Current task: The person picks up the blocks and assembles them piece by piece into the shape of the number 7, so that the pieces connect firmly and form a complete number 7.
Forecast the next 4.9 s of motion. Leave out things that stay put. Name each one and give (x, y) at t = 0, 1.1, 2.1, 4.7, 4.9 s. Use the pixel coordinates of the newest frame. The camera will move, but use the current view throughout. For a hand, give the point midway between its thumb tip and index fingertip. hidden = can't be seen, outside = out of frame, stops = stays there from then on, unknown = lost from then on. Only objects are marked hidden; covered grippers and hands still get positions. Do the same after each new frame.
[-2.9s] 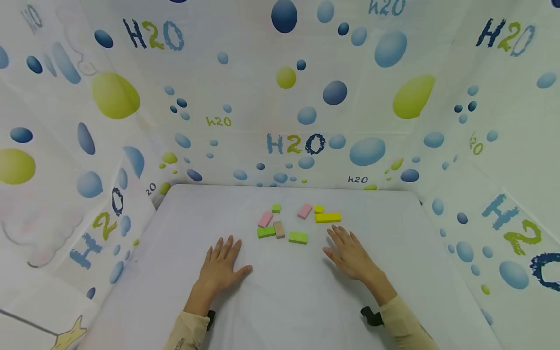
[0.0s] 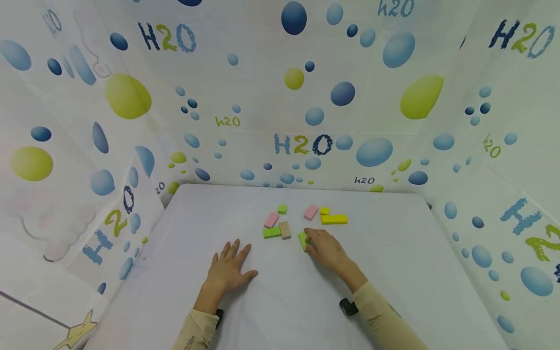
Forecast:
light green rectangular block: (304, 241) (309, 248) (308, 254) (303, 270) (302, 272)
right hand: (299, 243) (302, 247) (300, 252) (295, 269) (294, 271)

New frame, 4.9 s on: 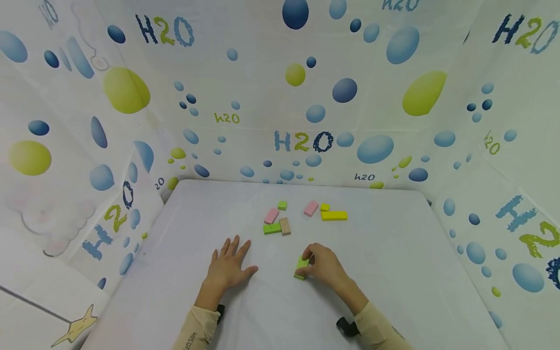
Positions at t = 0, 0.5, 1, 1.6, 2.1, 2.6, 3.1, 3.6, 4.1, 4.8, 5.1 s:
right hand: (293, 267) (292, 269) (291, 263) (287, 252) (283, 238) (281, 227) (278, 226) (278, 225) (278, 224) (281, 226) (282, 227)

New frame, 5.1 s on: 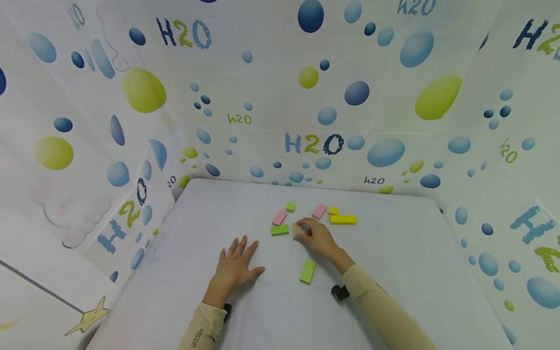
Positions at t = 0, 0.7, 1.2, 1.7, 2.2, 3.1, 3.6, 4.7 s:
natural wood rectangular block: (297, 230) (302, 233) (305, 236) (307, 239) (309, 241) (312, 246) (312, 249) (314, 252)
right hand: (290, 229) (295, 232) (297, 234) (300, 236) (302, 238) (304, 245) (305, 248) (306, 251)

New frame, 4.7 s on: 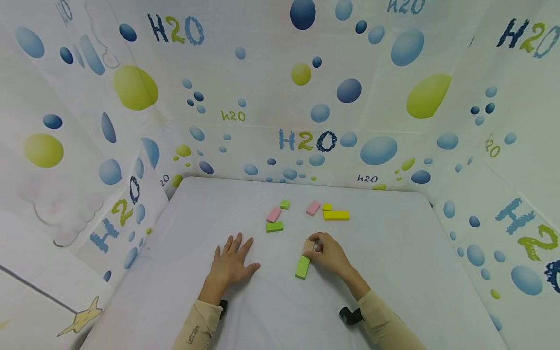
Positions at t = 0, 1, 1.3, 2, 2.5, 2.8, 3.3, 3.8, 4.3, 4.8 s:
right hand: (300, 246) (300, 248) (300, 249) (301, 247) (302, 248) (302, 248) (301, 248) (301, 248) (302, 245) (307, 231)

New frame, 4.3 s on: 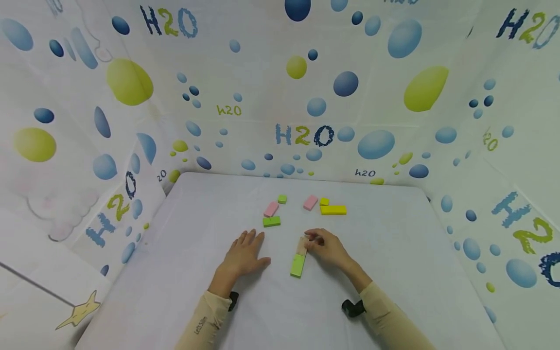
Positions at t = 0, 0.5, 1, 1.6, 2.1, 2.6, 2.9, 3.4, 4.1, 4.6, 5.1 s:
pink rectangular block: (311, 202) (311, 202) (311, 202) (311, 202) (309, 202) (309, 203) (309, 204) (309, 206) (308, 210) (308, 215) (307, 217)
left hand: (259, 246) (276, 243) (288, 248) (293, 256) stops
right hand: (299, 239) (304, 226) (305, 213) (306, 203) (304, 203) (304, 204) (304, 204) (303, 207) (302, 211) (301, 214) (301, 217)

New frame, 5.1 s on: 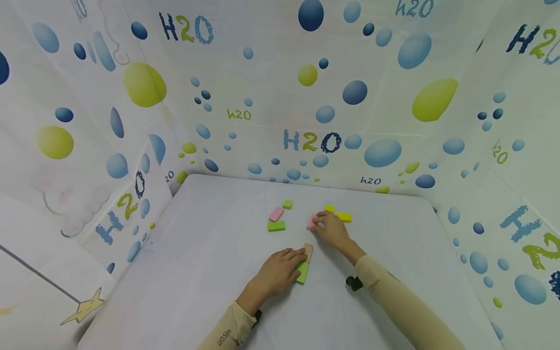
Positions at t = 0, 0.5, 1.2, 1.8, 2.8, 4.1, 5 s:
pink rectangular block: (312, 223) (312, 226) (311, 231) (310, 233) (310, 235) (309, 236) (308, 240)
right hand: (305, 223) (304, 226) (303, 232) (303, 235) (304, 237) (305, 236) (303, 239)

